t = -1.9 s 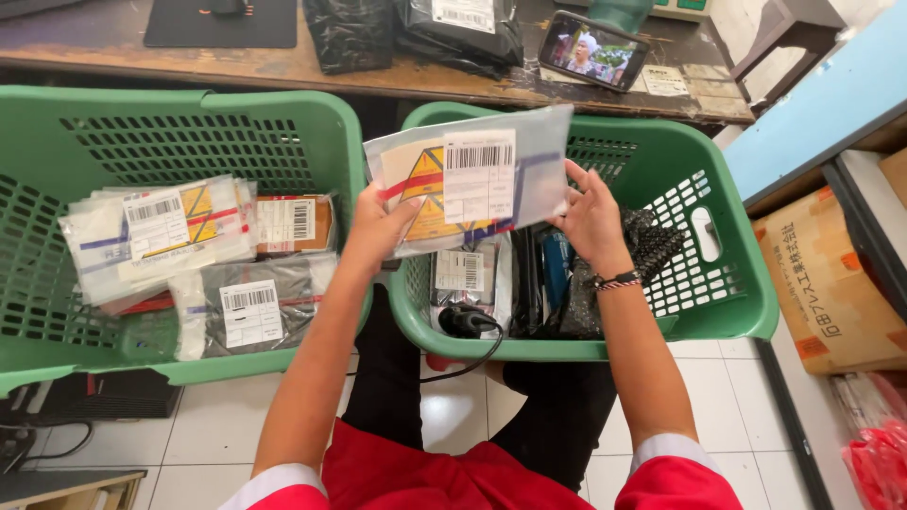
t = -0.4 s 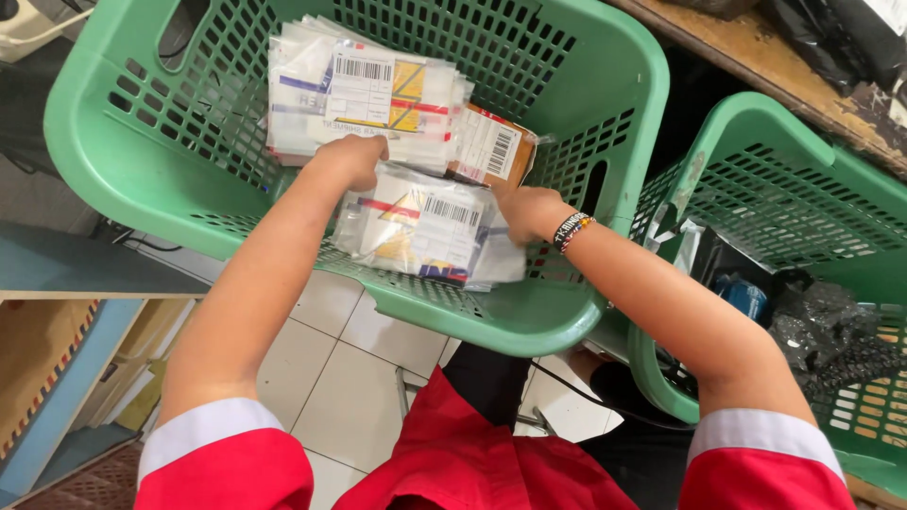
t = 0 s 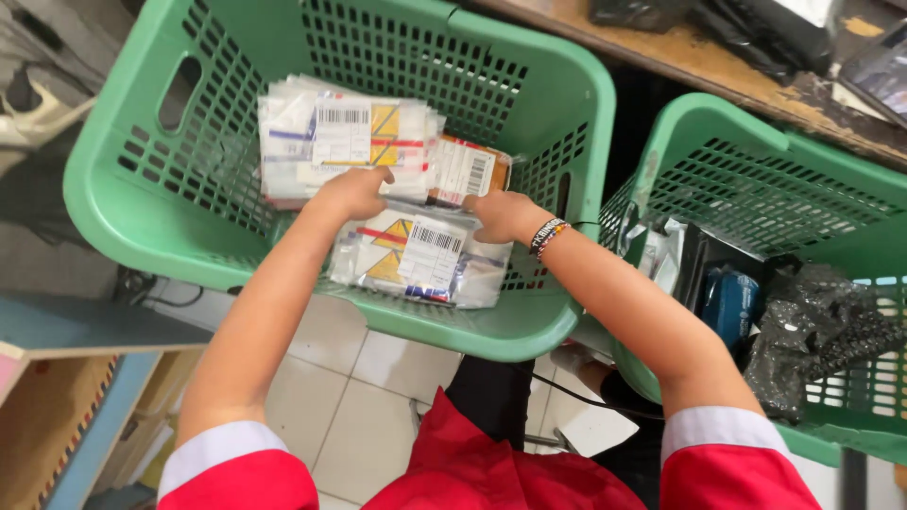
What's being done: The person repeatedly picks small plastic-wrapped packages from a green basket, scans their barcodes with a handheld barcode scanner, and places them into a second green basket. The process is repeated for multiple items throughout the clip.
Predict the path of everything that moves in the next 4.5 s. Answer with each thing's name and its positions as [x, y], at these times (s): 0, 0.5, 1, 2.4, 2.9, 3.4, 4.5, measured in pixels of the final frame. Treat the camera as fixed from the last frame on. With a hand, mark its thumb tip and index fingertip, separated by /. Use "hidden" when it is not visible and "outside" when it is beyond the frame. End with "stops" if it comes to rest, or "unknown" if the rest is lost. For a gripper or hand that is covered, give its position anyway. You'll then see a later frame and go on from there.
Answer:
dark gray plastic package with red stripe: [645, 288] [645, 288] [645, 288] [645, 288] [652, 296] [761, 304] [709, 274]
left hand: [382, 203]/[390, 179] [533, 202]/[549, 182] [800, 277]/[822, 281] [637, 266]/[644, 235] [646, 273]/[654, 252] [761, 272]/[798, 235] [629, 256]/[633, 221]
right hand: [481, 236]/[471, 206] [580, 185]/[575, 165] [796, 255]/[795, 240] [750, 289]/[760, 271] [750, 288]/[764, 268] [762, 321]/[762, 282] [651, 298]/[658, 291]

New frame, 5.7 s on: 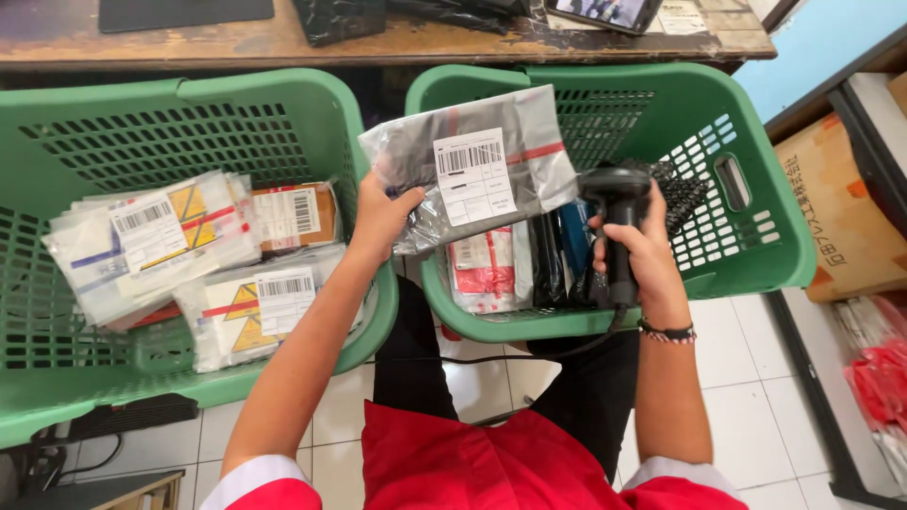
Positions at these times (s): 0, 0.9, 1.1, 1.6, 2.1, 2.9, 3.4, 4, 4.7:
dark gray plastic package with red stripe: [471, 169] [494, 177] [495, 175] [490, 177] [489, 175] [486, 176] [484, 177] [483, 179] [473, 149]
black handheld barcode scanner: [618, 215] [607, 256] [610, 258] [606, 265] [627, 280] [629, 286] [629, 286] [636, 287] [624, 301]
left hand: [422, 192]/[411, 153] [446, 200]/[434, 160] [447, 199]/[436, 160] [446, 197]/[436, 159] [446, 196]/[434, 158] [446, 195]/[435, 162] [447, 194]/[434, 158] [445, 193]/[431, 158] [423, 178]/[403, 141]
right hand: [610, 229]/[640, 174] [608, 282]/[649, 199] [611, 283]/[652, 200] [605, 291]/[647, 204] [628, 313]/[669, 219] [627, 323]/[670, 225] [627, 323]/[670, 225] [637, 319]/[680, 225] [603, 347]/[686, 249]

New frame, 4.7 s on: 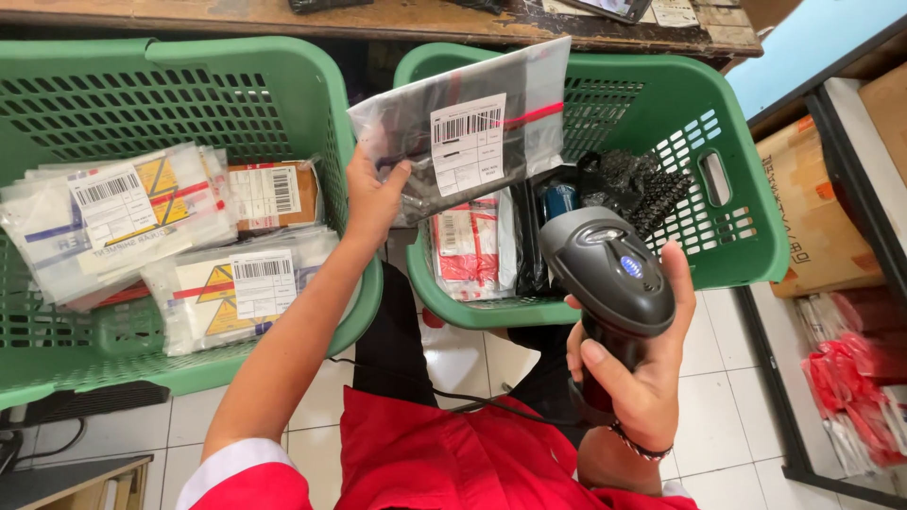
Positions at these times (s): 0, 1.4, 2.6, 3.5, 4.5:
dark gray plastic package with red stripe: [463, 135] [472, 130] [251, 264] [234, 282] [160, 340]
black handheld barcode scanner: [609, 297] [580, 275] [564, 201] [226, 226] hidden
left hand: [409, 164]/[389, 125] [415, 160]/[393, 121] [183, 275]/[172, 257] [186, 244]/[130, 203] [273, 307]/[249, 237]
right hand: [588, 344]/[674, 247] [552, 307]/[549, 280] [563, 175]/[550, 182] [209, 233]/[220, 237] [311, 353]/[274, 258]

